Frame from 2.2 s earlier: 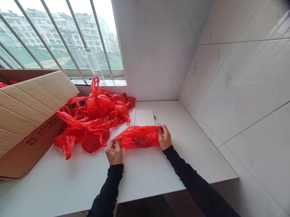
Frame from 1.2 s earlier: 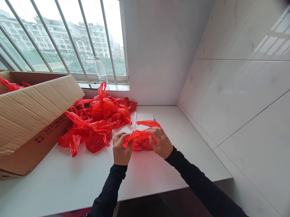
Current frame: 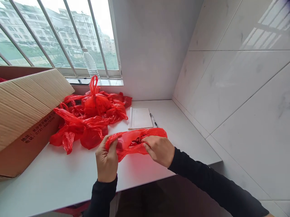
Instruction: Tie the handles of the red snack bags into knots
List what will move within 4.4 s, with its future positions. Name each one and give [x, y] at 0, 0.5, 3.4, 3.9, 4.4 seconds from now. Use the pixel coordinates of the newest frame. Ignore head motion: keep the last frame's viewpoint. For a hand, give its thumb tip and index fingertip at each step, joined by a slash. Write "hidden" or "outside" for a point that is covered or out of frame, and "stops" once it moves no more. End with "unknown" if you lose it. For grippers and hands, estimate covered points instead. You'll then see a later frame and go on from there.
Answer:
red plastic bag of snacks: [135, 142] [142, 146] [141, 154] [142, 153] [136, 149]
left hand: [118, 139]/[120, 139] [125, 139]/[123, 141] [123, 145]/[122, 154] [124, 147]/[125, 153] [106, 149]/[108, 159]
right hand: [145, 145]/[143, 145] [149, 144]/[146, 136] [146, 149]/[142, 150] [155, 148]/[152, 146] [159, 141]/[155, 127]

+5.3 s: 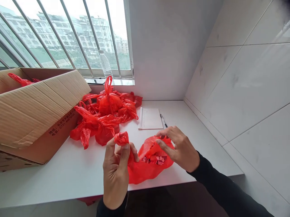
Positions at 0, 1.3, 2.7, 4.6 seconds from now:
red plastic bag of snacks: [149, 162] [152, 170] [147, 173] [152, 161]
left hand: [128, 146]/[127, 140] [158, 151]/[153, 153] [151, 157]/[151, 156] unknown
right hand: [159, 142]/[157, 138] [157, 174]/[144, 146] [150, 145]/[141, 139] [160, 141]/[154, 144]

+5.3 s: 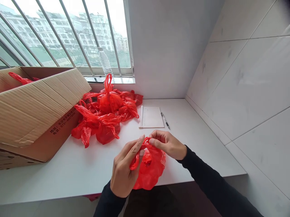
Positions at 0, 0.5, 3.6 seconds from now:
red plastic bag of snacks: [149, 164] [147, 156] hidden
left hand: [139, 153]/[145, 139] [129, 164]/[130, 149] outside
right hand: [150, 141]/[150, 143] [167, 130]/[166, 133] unknown

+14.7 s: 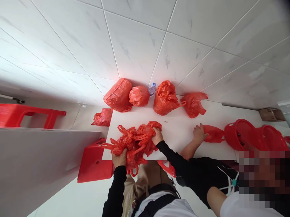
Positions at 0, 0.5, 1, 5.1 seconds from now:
bunch of tied red bags: [133, 143] [123, 155] outside hidden
left hand: [123, 147]/[120, 146] [118, 163]/[113, 160] outside unknown

